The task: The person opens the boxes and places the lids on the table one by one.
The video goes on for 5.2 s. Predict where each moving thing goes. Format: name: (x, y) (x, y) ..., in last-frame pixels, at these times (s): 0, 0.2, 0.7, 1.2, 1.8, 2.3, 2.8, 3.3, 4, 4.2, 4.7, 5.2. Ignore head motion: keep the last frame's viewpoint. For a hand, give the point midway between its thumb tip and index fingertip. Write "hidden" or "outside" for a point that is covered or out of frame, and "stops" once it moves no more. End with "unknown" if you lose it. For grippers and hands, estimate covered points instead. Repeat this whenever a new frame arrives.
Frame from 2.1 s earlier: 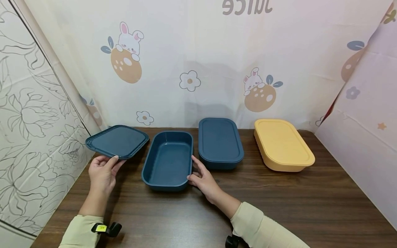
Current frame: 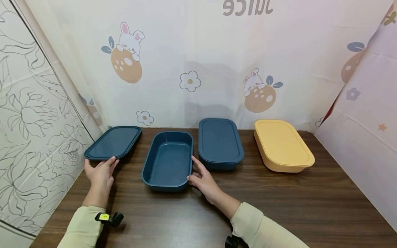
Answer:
left hand: (105, 158) (105, 160) (104, 166) (108, 169) (122, 163) (134, 163) (136, 164) (150, 166) stops

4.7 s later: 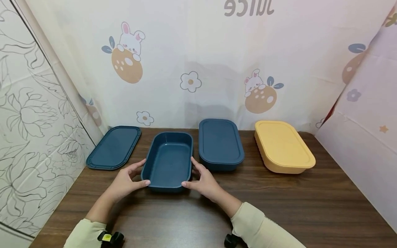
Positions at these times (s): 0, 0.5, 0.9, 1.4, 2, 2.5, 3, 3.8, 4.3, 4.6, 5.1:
open dark blue box: (168, 161) (167, 161) (165, 160) (164, 159) (163, 158) (161, 157) (160, 156) (158, 154) (158, 153) stops
left hand: (152, 171) (151, 170) (149, 169) (148, 168) (146, 167) (145, 166) (144, 164) (142, 162) (141, 161) stops

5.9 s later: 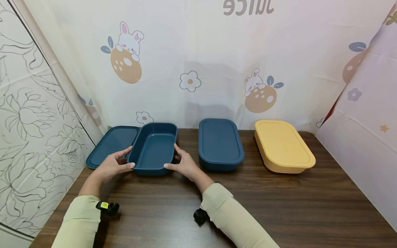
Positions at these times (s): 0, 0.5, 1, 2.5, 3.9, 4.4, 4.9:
left hand: (138, 156) (136, 155) (135, 153) (133, 150) (132, 150) (128, 150) (128, 154)
right hand: (175, 154) (173, 152) (171, 151) (169, 149) (169, 147) (171, 149) (172, 153)

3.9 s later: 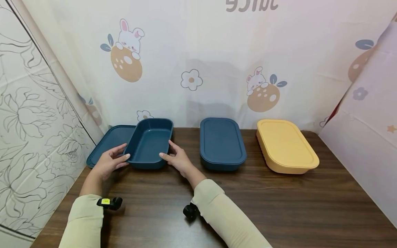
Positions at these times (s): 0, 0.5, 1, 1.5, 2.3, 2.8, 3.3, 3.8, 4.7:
left hand: (132, 149) (128, 150) (129, 154) (130, 158) (144, 166) (151, 170) (156, 171) (161, 172) (169, 171)
right hand: (170, 146) (172, 149) (173, 153) (174, 156) (179, 159) (182, 166) (191, 167) (199, 167) (216, 167)

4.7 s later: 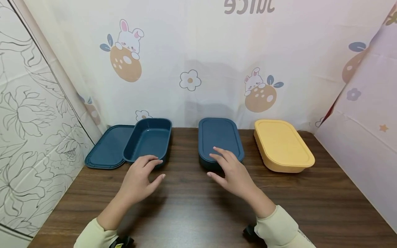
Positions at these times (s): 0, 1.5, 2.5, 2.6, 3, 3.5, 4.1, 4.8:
left hand: (168, 170) (189, 166) (201, 157) (202, 156) (202, 154) (206, 151) stops
right hand: (215, 166) (241, 161) (248, 153) (248, 152) stops

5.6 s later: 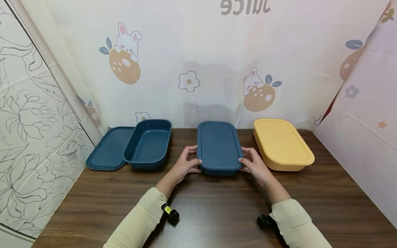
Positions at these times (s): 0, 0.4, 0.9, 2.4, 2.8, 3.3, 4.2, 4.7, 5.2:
dark blue box with lid: (220, 147) (220, 149) (221, 151) (228, 156) (229, 158) stops
left hand: (206, 154) (206, 156) (206, 158) (213, 164) (214, 166) (216, 168) (215, 161) (214, 150) (215, 151)
right hand: (247, 154) (247, 155) (248, 157) (257, 163) (260, 165) (261, 167) (259, 158) (257, 152) (256, 153)

